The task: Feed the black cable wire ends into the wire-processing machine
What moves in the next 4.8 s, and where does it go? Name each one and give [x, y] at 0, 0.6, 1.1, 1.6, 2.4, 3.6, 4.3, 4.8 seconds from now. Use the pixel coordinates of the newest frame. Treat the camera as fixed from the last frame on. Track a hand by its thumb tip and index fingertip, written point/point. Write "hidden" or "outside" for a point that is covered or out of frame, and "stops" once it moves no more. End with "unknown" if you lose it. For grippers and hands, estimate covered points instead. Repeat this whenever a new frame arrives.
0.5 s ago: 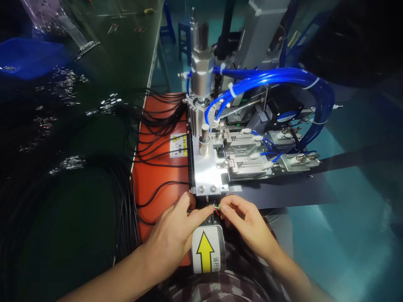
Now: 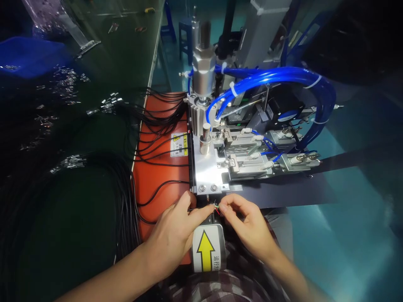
black cable with colored wire ends: [215, 207] [215, 208] [215, 207] [215, 208] [209, 209] stops
left hand: [194, 217]/[216, 205] [193, 218]/[216, 205] [194, 217]/[216, 205] [195, 217]/[214, 206] [193, 217]/[209, 211] stops
right hand: [222, 204]/[222, 213] [221, 202]/[223, 212] [221, 203]/[223, 213] [221, 203]/[223, 213] [215, 199]/[216, 206] [215, 204]/[216, 208] [217, 201]/[219, 210] [215, 214]/[217, 222]

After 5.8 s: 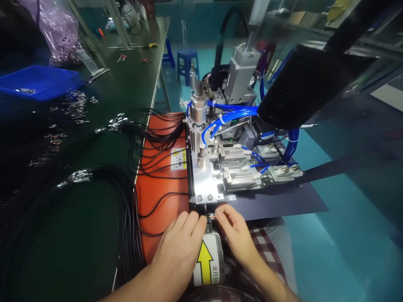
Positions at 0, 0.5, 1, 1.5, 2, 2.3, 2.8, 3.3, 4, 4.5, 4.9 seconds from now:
black cable with colored wire ends: [210, 217] [210, 217] [209, 216] [187, 220] [168, 190] stops
black cable with colored wire ends: hidden hidden hidden hidden hidden hidden [138, 249] [205, 248] [213, 266] [222, 236] [220, 242]
left hand: [192, 236]/[205, 223] [193, 231]/[209, 217] [193, 233]/[209, 217] [162, 256]/[175, 227] [165, 255]/[175, 227] [168, 210]/[179, 195] [131, 240]/[150, 237] [186, 248]/[197, 249] [212, 280]/[224, 276] [219, 239]/[225, 250] [218, 241]/[223, 256]
right hand: [216, 209]/[217, 221] [216, 208]/[217, 222] [216, 208]/[216, 221] [217, 213]/[219, 226] [237, 217]/[225, 226] [246, 230]/[239, 239] [257, 232]/[249, 243] [244, 253]/[239, 240] [218, 261]/[214, 254] [244, 229]/[238, 233] [232, 232]/[229, 238]

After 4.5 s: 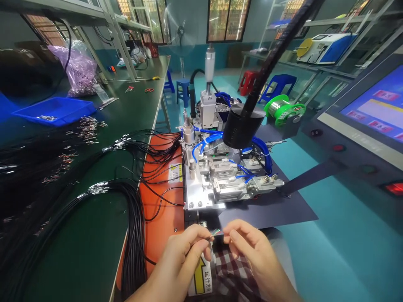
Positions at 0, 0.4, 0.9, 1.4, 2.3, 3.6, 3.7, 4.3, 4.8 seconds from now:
black cable with colored wire ends: [211, 237] [208, 241] [205, 238] [206, 242] [201, 241] [201, 233] [202, 233] [206, 236] [208, 240]
left hand: [208, 239]/[213, 250] [207, 240]/[212, 255] [202, 240]/[209, 249] [205, 234]/[207, 242] [202, 228]/[198, 242] [203, 229]/[199, 237] [204, 227]/[200, 234] [208, 235]/[203, 240] [209, 239]/[206, 242]
right hand: [228, 230]/[225, 235] [216, 230]/[216, 239] [208, 241]/[211, 249] [206, 246]/[215, 262] [203, 244]/[204, 255] [199, 235]/[204, 251] [201, 239]/[204, 245] [208, 228]/[209, 239] [208, 230]/[213, 243]

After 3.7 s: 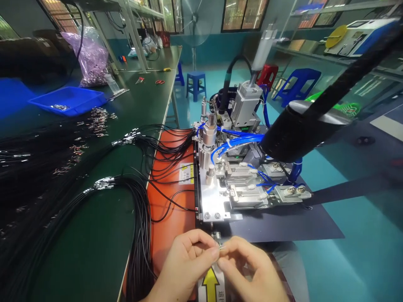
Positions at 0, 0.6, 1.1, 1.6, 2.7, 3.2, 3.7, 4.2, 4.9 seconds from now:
black cable with colored wire ends: [219, 248] [224, 254] [227, 259] [231, 272] [225, 265] [218, 250] stops
left hand: [224, 245]/[216, 250] [228, 254]/[221, 258] [229, 259]/[225, 261] [231, 274]/[228, 273] [226, 268]/[221, 269] [226, 248]/[217, 252] [229, 252]/[218, 257] stops
right hand: [218, 255]/[220, 261] [228, 246]/[227, 256] [227, 247]/[232, 262] [234, 252]/[237, 268] [225, 249]/[230, 264] [223, 253]/[221, 251] [224, 248]/[226, 261] [221, 248]/[220, 252] [223, 249]/[221, 251]

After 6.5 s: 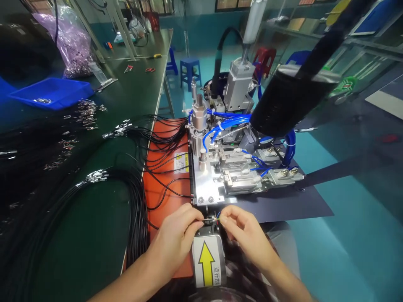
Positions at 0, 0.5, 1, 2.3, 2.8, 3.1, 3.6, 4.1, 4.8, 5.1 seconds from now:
left hand: [199, 221]/[205, 227] [190, 230]/[213, 217] [195, 233]/[212, 220] [191, 234]/[212, 221] [191, 235]/[214, 220] [190, 233]/[214, 220] [190, 232]/[214, 221] [190, 233]/[214, 221] [191, 232]/[211, 219] [194, 229]/[211, 221]

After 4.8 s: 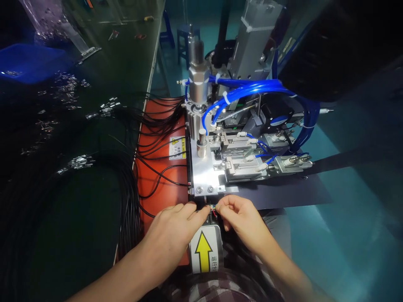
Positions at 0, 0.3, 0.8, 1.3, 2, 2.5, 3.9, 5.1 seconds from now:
left hand: [186, 223]/[208, 209] [189, 220]/[208, 211] [192, 221]/[206, 212] [192, 222]/[206, 211] [191, 220]/[206, 210] [192, 220]/[206, 210] [188, 218]/[205, 211] [199, 223]/[211, 211]
right hand: [217, 207]/[220, 214] [218, 207]/[221, 214] [217, 205]/[218, 211] [217, 203]/[218, 212] [222, 203]/[222, 210] [212, 200]/[213, 207] [216, 205]/[218, 215] [215, 200]/[214, 213]

